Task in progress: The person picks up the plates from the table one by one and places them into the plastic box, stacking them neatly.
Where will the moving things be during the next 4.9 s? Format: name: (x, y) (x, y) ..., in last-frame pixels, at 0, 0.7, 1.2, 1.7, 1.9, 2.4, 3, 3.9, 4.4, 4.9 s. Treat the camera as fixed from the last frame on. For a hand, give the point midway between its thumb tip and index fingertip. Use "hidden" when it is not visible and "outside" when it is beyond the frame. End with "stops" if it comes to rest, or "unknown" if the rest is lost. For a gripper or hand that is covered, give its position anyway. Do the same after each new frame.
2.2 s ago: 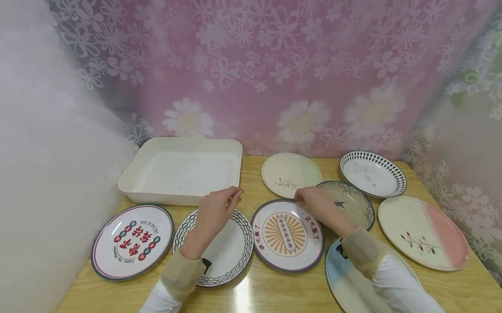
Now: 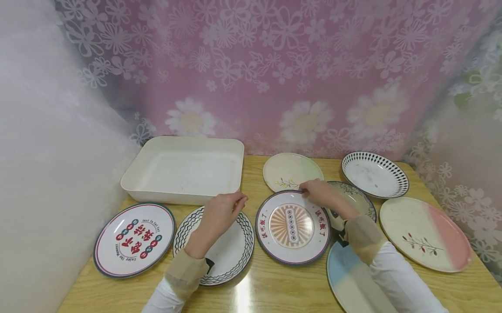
white plate with orange sunburst: (293, 227) (300, 205) (287, 203) (281, 205) (279, 206) (277, 204) (269, 197) (225, 162) (207, 160) (207, 166)
left hand: (251, 199) (257, 197) (258, 194) (251, 194) (249, 195) (246, 194) (238, 189) (199, 167) (183, 165) (186, 167)
right hand: (305, 194) (327, 182) (323, 190) (316, 195) (315, 193) (313, 192) (308, 186) (304, 200) stops

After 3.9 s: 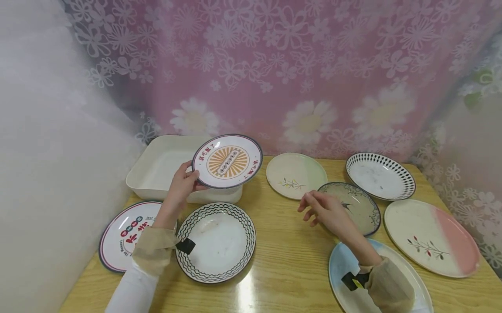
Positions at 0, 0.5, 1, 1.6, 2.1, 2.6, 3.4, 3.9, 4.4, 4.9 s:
white plate with orange sunburst: (227, 162) (210, 159) (209, 166) (214, 169) stops
left hand: (203, 166) (187, 164) (189, 166) (195, 168) (194, 181) (194, 182) (191, 169) (202, 164) (224, 163) (246, 178)
right hand: (307, 200) (307, 201) (307, 203) (309, 206) (310, 206) (311, 207) (332, 198) (361, 195) (376, 211) (382, 235)

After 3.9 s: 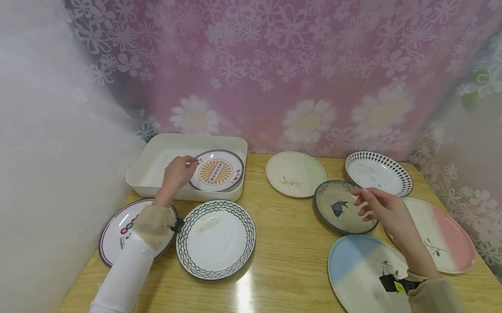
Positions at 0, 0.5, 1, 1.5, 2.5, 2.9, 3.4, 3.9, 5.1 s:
blue and cream plate with sprig: (376, 276) (376, 276) (376, 276) (376, 276) (376, 277) (378, 278) (378, 278) (372, 277) (327, 229)
left hand: (202, 162) (224, 161) (246, 176) (263, 194) (271, 211) (271, 211) (270, 211) (269, 210) (281, 210)
right hand: (361, 193) (375, 209) (380, 233) (382, 238) (382, 243) (386, 243) (385, 243) (383, 244) (364, 205)

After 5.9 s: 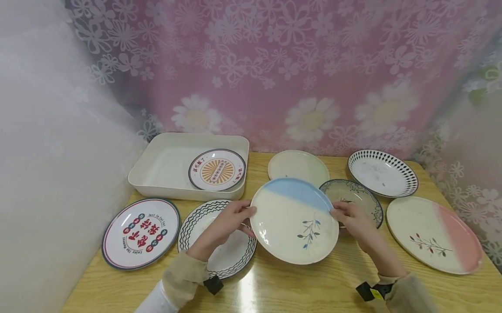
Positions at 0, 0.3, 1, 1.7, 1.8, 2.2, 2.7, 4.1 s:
blue and cream plate with sprig: (294, 221) (292, 221) (282, 211) (249, 181) (243, 175) (218, 159) (209, 161) (212, 167)
left hand: (265, 209) (262, 207) (250, 199) (221, 181) (215, 178) (196, 167) (190, 169) (193, 173)
right hand: (333, 208) (331, 209) (324, 198) (327, 195) (329, 195) (338, 195) stops

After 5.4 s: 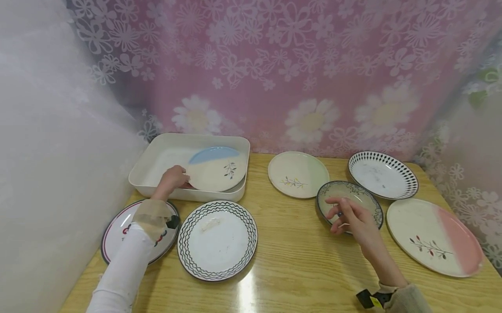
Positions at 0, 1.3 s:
left hand: (192, 176) (205, 155)
right hand: (338, 200) (374, 182)

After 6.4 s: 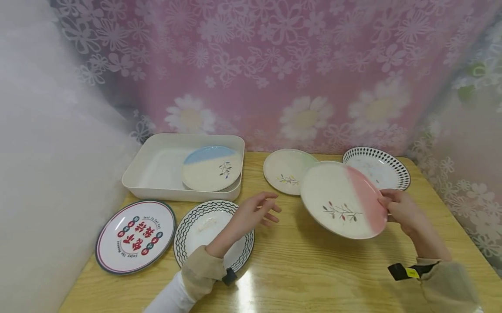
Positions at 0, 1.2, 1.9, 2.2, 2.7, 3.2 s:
pink and cream plate with sprig: (344, 200) (295, 226) (293, 225) (288, 222) (276, 207) (250, 178)
left hand: (282, 198) (266, 213) (261, 209) (256, 207) (244, 196) (221, 179)
right hand: (384, 195) (334, 214) (330, 213) (328, 210) (326, 202) (325, 208)

